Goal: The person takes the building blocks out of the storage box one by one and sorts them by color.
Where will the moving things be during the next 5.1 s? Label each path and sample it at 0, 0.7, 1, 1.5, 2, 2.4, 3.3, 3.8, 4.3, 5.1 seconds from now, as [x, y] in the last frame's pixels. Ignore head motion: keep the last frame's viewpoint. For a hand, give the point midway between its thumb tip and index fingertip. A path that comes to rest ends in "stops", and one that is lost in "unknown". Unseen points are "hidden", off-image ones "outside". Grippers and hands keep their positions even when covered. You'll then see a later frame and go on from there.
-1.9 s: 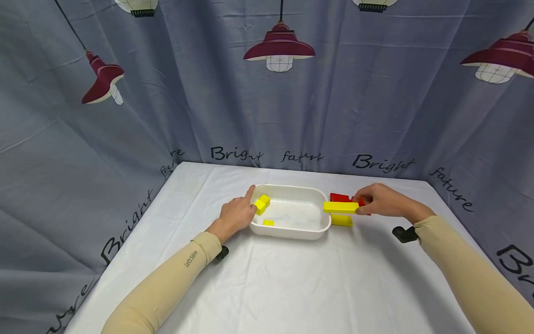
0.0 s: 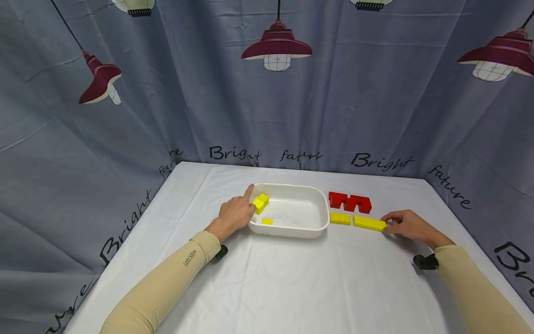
right hand: [389, 226] [379, 218] [369, 214] [346, 212] [326, 207] [309, 207] [283, 213] [276, 217] [273, 222] [275, 223]

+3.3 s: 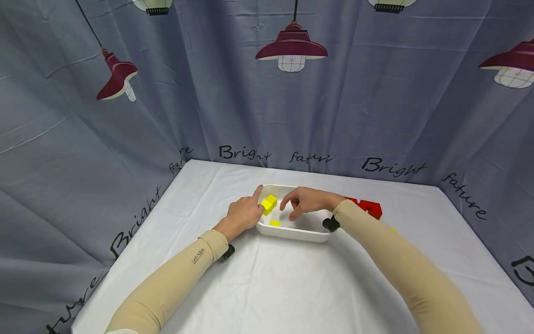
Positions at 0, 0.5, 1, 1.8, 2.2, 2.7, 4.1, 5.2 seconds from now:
small yellow cube: [275, 224] [275, 224] [275, 224] [276, 223] [278, 221] [286, 217] [333, 212] [351, 227]
right hand: [292, 215] [285, 219] [282, 224] [283, 225] [287, 223] [295, 217] [341, 213] [358, 229]

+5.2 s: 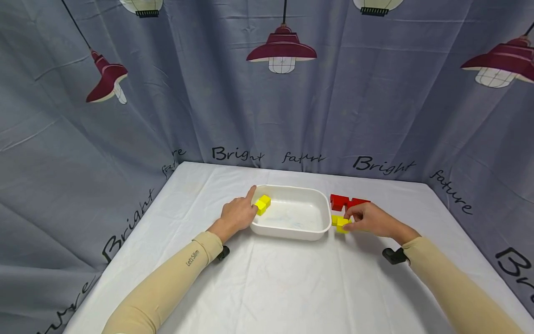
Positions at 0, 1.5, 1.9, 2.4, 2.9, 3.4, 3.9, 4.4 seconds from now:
right hand: [350, 226] [346, 221] [337, 213] [319, 205] [300, 201] [286, 201] [279, 201] [275, 202]

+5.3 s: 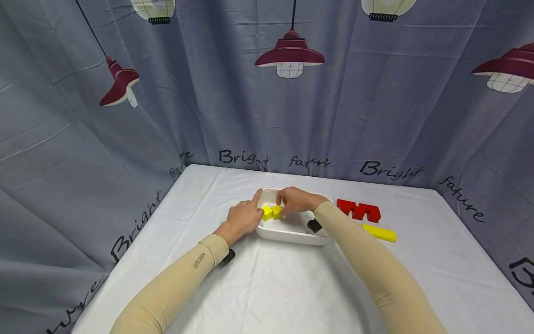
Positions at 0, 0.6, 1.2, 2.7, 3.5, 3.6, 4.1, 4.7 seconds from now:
small yellow cube: [277, 212] [277, 212] [287, 210] [341, 218] [361, 227] [362, 230] [363, 236] [364, 239]
right hand: [285, 212] [286, 212] [295, 211] [350, 221] [370, 230] [371, 231] [371, 238] [372, 239]

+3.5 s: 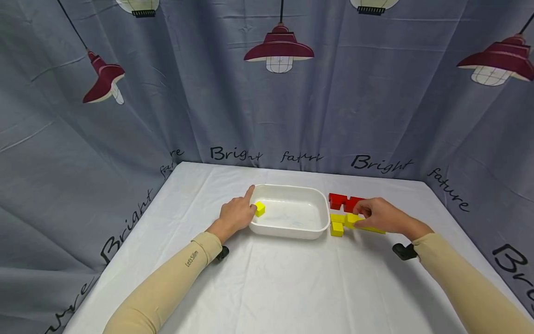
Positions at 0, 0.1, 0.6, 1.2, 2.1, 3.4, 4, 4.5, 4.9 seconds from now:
small yellow cube: [352, 221] [353, 223] [355, 229] stops
right hand: [361, 223] [362, 224] [362, 231] [363, 232] [338, 215] [290, 201] [277, 203] [271, 205] [269, 207]

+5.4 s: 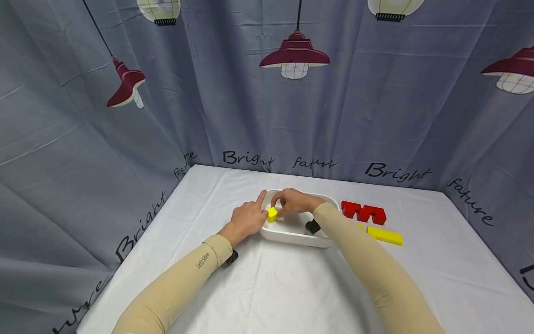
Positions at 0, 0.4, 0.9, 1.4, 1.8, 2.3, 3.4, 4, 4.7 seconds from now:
small yellow cube: [272, 214] [279, 213] [295, 211] [314, 212] [332, 214] [354, 218] [389, 241] stops
right hand: [281, 214] [288, 212] [304, 211] [324, 212] [342, 214] [365, 219] [399, 242] [400, 245] unknown

